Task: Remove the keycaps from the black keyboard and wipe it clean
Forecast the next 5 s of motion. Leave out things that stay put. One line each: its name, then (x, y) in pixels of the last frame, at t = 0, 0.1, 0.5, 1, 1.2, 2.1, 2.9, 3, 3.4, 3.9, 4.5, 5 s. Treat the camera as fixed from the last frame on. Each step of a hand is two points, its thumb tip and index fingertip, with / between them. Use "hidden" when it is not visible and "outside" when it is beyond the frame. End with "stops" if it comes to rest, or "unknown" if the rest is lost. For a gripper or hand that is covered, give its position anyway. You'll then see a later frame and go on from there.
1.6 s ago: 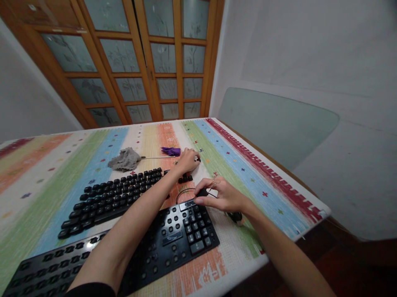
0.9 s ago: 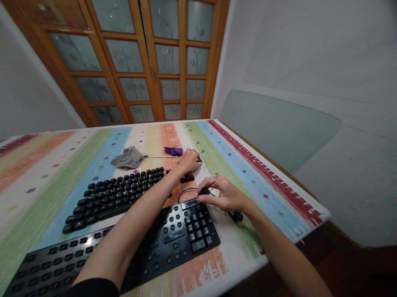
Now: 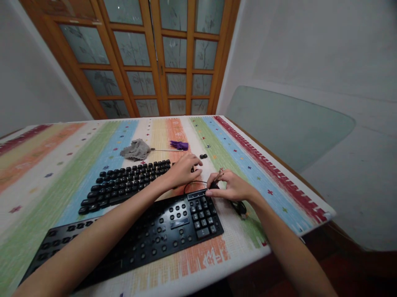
wire keycap puller: (215, 181) (215, 182) (208, 188) (209, 183) (210, 179) (219, 177) (220, 173) (219, 174) (218, 177) (218, 176) (208, 190) (201, 199)
black keycap: hidden hidden hidden hidden (198, 197) (202, 190) (210, 154) stops
left hand: (200, 171)/(202, 168) (198, 180)/(200, 180) (192, 204)/(196, 201) (190, 205)/(196, 201) (191, 205)/(196, 202) (204, 194)/(204, 191) (209, 156)/(208, 154) (209, 156)/(209, 154) (209, 155)/(208, 154) (209, 155)/(208, 153) (194, 186)/(195, 186) (180, 213)/(185, 209)
right hand: (205, 196)/(207, 193) (205, 195)/(207, 193) (201, 202)/(204, 198) (200, 192)/(204, 192) (200, 186)/(206, 188) (207, 183)/(209, 184) (208, 181)/(212, 184) (207, 182)/(210, 184) (206, 187)/(208, 187) (206, 186)/(209, 186) (197, 205)/(199, 202) (189, 217)/(194, 211)

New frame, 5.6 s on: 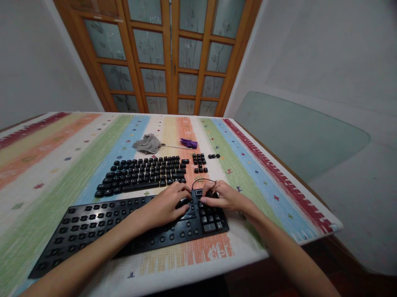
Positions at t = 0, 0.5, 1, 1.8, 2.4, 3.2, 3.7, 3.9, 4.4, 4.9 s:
wire keycap puller: (211, 192) (210, 189) (209, 180) (224, 177) (225, 177) (222, 182) stops
black keycap: hidden hidden (200, 199) (203, 191) (214, 160) stops
left hand: (189, 206)/(193, 203) (189, 206)/(193, 203) (189, 206)/(192, 203) (201, 194)/(203, 193) (212, 161)/(211, 160) (211, 159)/(209, 159) (209, 159)/(208, 159) (210, 159)/(209, 159) stops
right hand: (200, 200)/(203, 201) (200, 197)/(204, 199) (199, 187)/(203, 191) (212, 182)/(216, 185) (212, 184)/(215, 187) (211, 189)/(212, 191) stops

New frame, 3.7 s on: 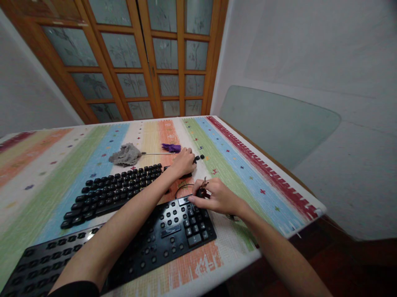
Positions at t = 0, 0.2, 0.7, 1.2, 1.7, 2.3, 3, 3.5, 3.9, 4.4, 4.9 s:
wire keycap puller: (201, 190) (201, 190) (201, 190) (201, 190) (204, 194) (196, 201) (197, 199) (195, 194) (193, 189) (201, 185) (203, 186)
left hand: (193, 162)/(193, 162) (194, 162)/(193, 162) (196, 162)/(195, 161) (195, 163)/(196, 161) (190, 175)/(192, 173) (182, 214)/(191, 208) (182, 214)/(189, 209) (180, 214)/(191, 207) (181, 213)/(189, 207) (189, 214)/(192, 204) (190, 209)/(190, 207)
right hand: (189, 199)/(192, 200) (189, 200)/(192, 201) (189, 201)/(191, 201) (189, 201)/(192, 201) (193, 205)/(197, 202) (188, 218)/(191, 210) (187, 212)/(192, 210) (185, 204)/(191, 205) (182, 198)/(189, 200) (187, 194)/(195, 195) (190, 194)/(196, 196)

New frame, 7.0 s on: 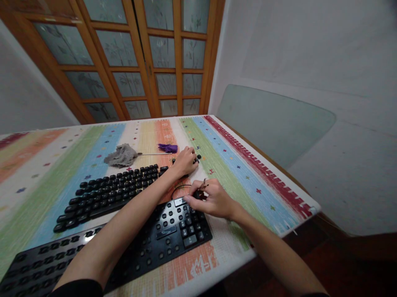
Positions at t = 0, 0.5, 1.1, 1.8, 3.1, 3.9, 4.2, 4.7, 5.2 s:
wire keycap puller: (200, 192) (200, 192) (201, 187) (208, 200) (206, 190) (212, 195) (215, 192) (232, 177) (237, 177)
black keycap: hidden hidden hidden hidden (191, 210) (193, 207) (196, 201) (204, 173) (203, 159)
left hand: (196, 162)/(196, 163) (196, 162)/(196, 163) (189, 171)/(191, 171) (182, 212)/(189, 211) (182, 213)/(188, 212) (198, 216)/(198, 201) (197, 205)/(200, 202) (202, 176)/(201, 174) (203, 161)/(203, 162)
right hand: (185, 199)/(189, 202) (186, 199)/(189, 202) (188, 197)/(191, 198) (194, 211)/(197, 208) (194, 192)/(201, 199) (199, 196)/(202, 200) (203, 192)/(206, 198) (224, 172)/(225, 178) (228, 171)/(229, 177)

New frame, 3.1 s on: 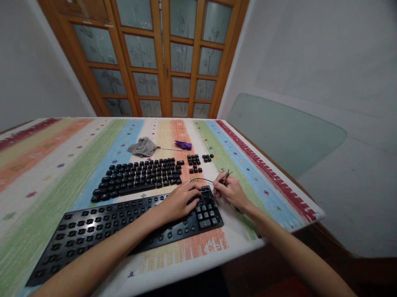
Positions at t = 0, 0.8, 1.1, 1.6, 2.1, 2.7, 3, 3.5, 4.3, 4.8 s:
wire keycap puller: (221, 181) (229, 185) (231, 184) (247, 172) (251, 173) (251, 174) (247, 176) (228, 193) (204, 202) (209, 181)
black keycap: (207, 197) (211, 194) (212, 190) (221, 167) (215, 158) stops
left hand: (198, 199)/(203, 200) (214, 201)/(214, 190) (214, 193)/(216, 191) (219, 169)/(218, 168) (216, 159)/(216, 160) (214, 159)/(213, 160) (214, 160)/(214, 160) (189, 209)/(194, 204) (190, 220)/(196, 211) (191, 220)/(195, 213)
right hand: (211, 182)/(216, 190) (218, 184)/(218, 189) (220, 182)/(221, 188) (240, 167)/(239, 173) (243, 167)/(242, 174) (243, 169)/(242, 175) (237, 173)/(237, 178) (215, 196)/(216, 200) (191, 206)/(197, 210) (197, 183)/(204, 195)

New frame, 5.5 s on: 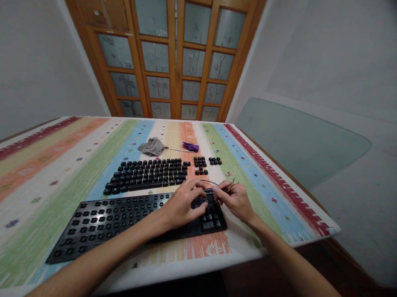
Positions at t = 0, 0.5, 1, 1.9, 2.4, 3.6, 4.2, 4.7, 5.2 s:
wire keycap puller: (224, 189) (236, 191) (240, 193) (236, 198) (221, 200) (213, 204) (222, 184) (232, 186) (247, 182)
black keycap: (206, 200) (214, 165) (214, 166) (214, 167) (214, 167) (214, 167) (214, 167) (214, 167) hidden
black keycap: hidden hidden hidden hidden hidden hidden (209, 204) (215, 200) (221, 173)
left hand: (206, 204)/(208, 201) (212, 167)/(213, 168) (212, 167)/(211, 168) (209, 171)/(210, 171) (199, 198)/(201, 201) (198, 200)/(201, 201) (198, 199)/(202, 200) (215, 205)/(215, 201) (220, 176)/(219, 174)
right hand: (213, 187)/(215, 200) (224, 187)/(225, 198) (228, 190)/(229, 200) (221, 196)/(224, 205) (208, 201)/(211, 207) (203, 202)/(209, 213) (209, 184)/(214, 195) (221, 183)/(223, 195) (239, 174)/(238, 186)

